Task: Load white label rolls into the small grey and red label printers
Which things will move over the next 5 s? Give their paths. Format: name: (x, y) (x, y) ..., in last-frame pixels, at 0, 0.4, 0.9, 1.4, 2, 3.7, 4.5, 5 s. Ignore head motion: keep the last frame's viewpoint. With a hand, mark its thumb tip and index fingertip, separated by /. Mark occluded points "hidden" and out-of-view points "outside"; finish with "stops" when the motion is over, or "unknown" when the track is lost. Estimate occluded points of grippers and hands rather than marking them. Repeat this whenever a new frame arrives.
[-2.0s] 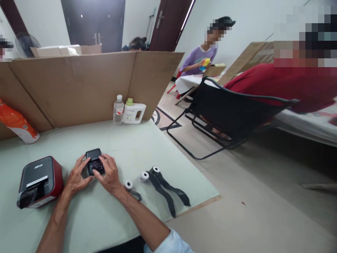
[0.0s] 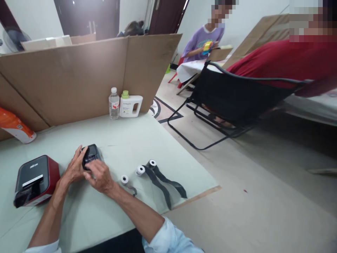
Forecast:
small grey label printer: (92, 157) (92, 156) (113, 144) (121, 142) (119, 147) stops
red and black label printer: (36, 181) (36, 181) (36, 181) (36, 181) (36, 181) (83, 164) (83, 164) (86, 160)
left hand: (89, 169)/(87, 148) (90, 169)/(89, 145) (111, 158)/(108, 133) (120, 156)/(118, 132) (108, 162)/(106, 142) (83, 174)/(72, 158) (78, 180)/(70, 163) unknown
right hand: (83, 173)/(85, 168) (73, 199)/(80, 195) (75, 197)/(80, 193) (76, 197)/(82, 194) (83, 200)/(84, 201) (94, 179)/(98, 161) (95, 178)/(99, 160) (95, 176)/(100, 159)

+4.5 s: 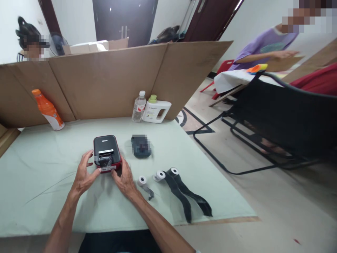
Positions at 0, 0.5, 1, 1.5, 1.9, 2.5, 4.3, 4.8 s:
right hand: (113, 169)/(119, 154) (114, 168)/(120, 153) (114, 168)/(119, 153) (112, 166)/(120, 150) (109, 158)/(106, 150) (113, 165)/(106, 158) (109, 166)/(119, 150) (110, 170)/(119, 155)

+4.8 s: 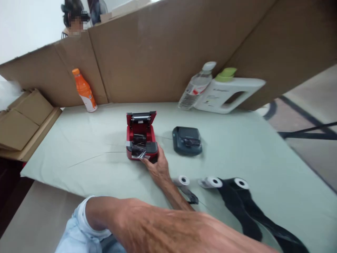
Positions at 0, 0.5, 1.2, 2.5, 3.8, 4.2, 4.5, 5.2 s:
red and black label printer: (142, 139) (141, 132) (140, 136) (145, 130) stops
white label roll with black strip: (140, 140) (140, 140) (140, 140) (141, 130) (253, 149) (268, 162) (251, 170) (253, 169)
right hand: (141, 156)/(153, 141) (140, 153)/(153, 138) (139, 152)/(154, 136) (146, 136)/(144, 125) outside outside/(336, 221) (311, 224)/(294, 217) (327, 244)/(321, 230)

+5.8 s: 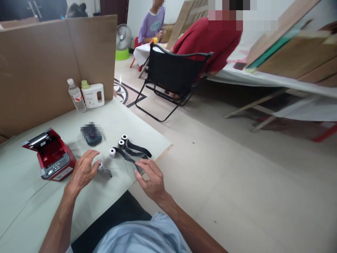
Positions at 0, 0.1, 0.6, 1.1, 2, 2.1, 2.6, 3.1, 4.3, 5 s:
white label roll with black strip: (112, 152) (112, 152) (112, 150) (101, 150) (47, 169) (50, 168) (55, 168) stops
left hand: (99, 161)/(101, 154) (104, 157)/(105, 150) (113, 152)/(114, 150) (103, 153)/(108, 149) (40, 173)/(44, 164) (43, 170)/(47, 163) (47, 168)/(53, 161) (49, 167)/(56, 164) (43, 170)/(53, 162) (50, 169)/(58, 167)
right hand: (137, 169)/(134, 165) (138, 168)/(138, 161) (138, 166)/(134, 167) (138, 168)/(132, 167) (65, 195)/(50, 199) (67, 192)/(51, 196) (67, 185)/(53, 189) (64, 180)/(50, 184) (63, 177)/(49, 181) (56, 160)/(49, 163)

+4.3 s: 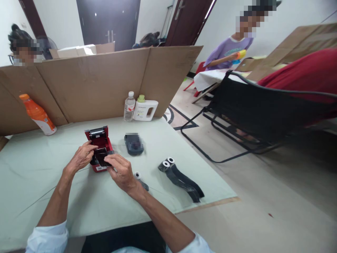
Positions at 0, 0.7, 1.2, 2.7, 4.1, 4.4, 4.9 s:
left hand: (92, 151)/(100, 148) (96, 153)/(102, 154) (89, 149)/(95, 147) (92, 165)/(95, 152) (94, 167)/(95, 151) (94, 167)/(96, 153) (95, 167)/(93, 151)
right hand: (110, 163)/(101, 162) (113, 147)/(108, 147) (109, 174)/(100, 173) (100, 187)/(100, 174) (103, 164)/(106, 149) (103, 163)/(105, 151) (105, 163)/(110, 147)

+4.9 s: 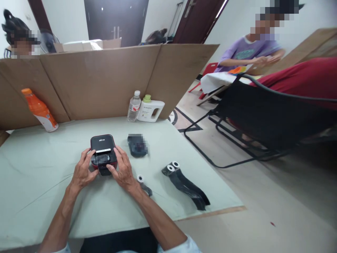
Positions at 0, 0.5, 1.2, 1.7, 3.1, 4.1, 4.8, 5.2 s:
small grey label printer: (137, 145) (137, 145) (137, 145) (137, 145) (137, 145) (137, 145) (138, 142) (123, 145)
red and black label printer: (103, 153) (104, 152) (81, 155) (66, 157) (64, 161) (64, 156) stops
left hand: (96, 167)/(96, 151) (98, 167)/(92, 148) (75, 172)/(70, 153) (57, 172)/(49, 153) (57, 178)/(60, 161) (115, 157)/(114, 138) (135, 155)/(134, 132) (122, 158)/(119, 134)
right hand: (108, 164)/(113, 148) (108, 163)/(115, 148) (79, 177)/(93, 149) unknown

